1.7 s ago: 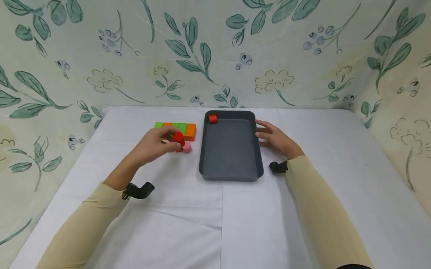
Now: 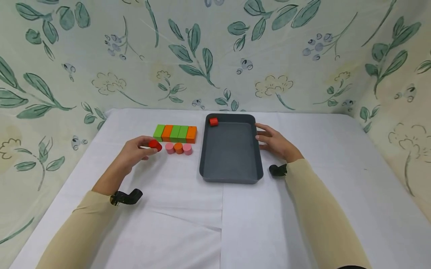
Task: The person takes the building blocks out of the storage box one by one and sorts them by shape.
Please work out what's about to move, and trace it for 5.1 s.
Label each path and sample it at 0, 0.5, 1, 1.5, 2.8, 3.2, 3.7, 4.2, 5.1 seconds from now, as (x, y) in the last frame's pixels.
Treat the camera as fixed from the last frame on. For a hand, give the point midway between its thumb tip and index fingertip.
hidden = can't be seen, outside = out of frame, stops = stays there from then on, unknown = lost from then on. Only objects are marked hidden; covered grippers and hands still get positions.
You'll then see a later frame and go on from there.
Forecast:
left hand: (159, 144) (159, 146) (161, 145) (164, 146) (154, 138) (188, 124) (213, 120) (220, 124) (217, 126)

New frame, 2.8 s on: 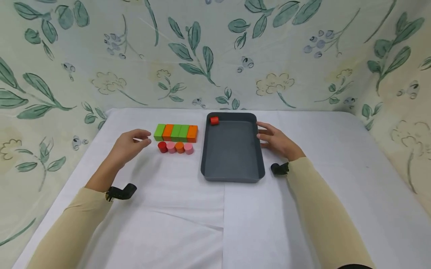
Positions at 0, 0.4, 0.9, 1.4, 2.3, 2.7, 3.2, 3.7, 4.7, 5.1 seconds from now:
red cylinder block: (214, 120) (214, 120) (214, 120) (217, 121) (218, 123) (219, 126) (220, 122) (199, 118) (147, 143) (145, 143)
left hand: (155, 137) (189, 123) (214, 119) (220, 122) (218, 125) (220, 128) (223, 123) (203, 121) (149, 143) (147, 144)

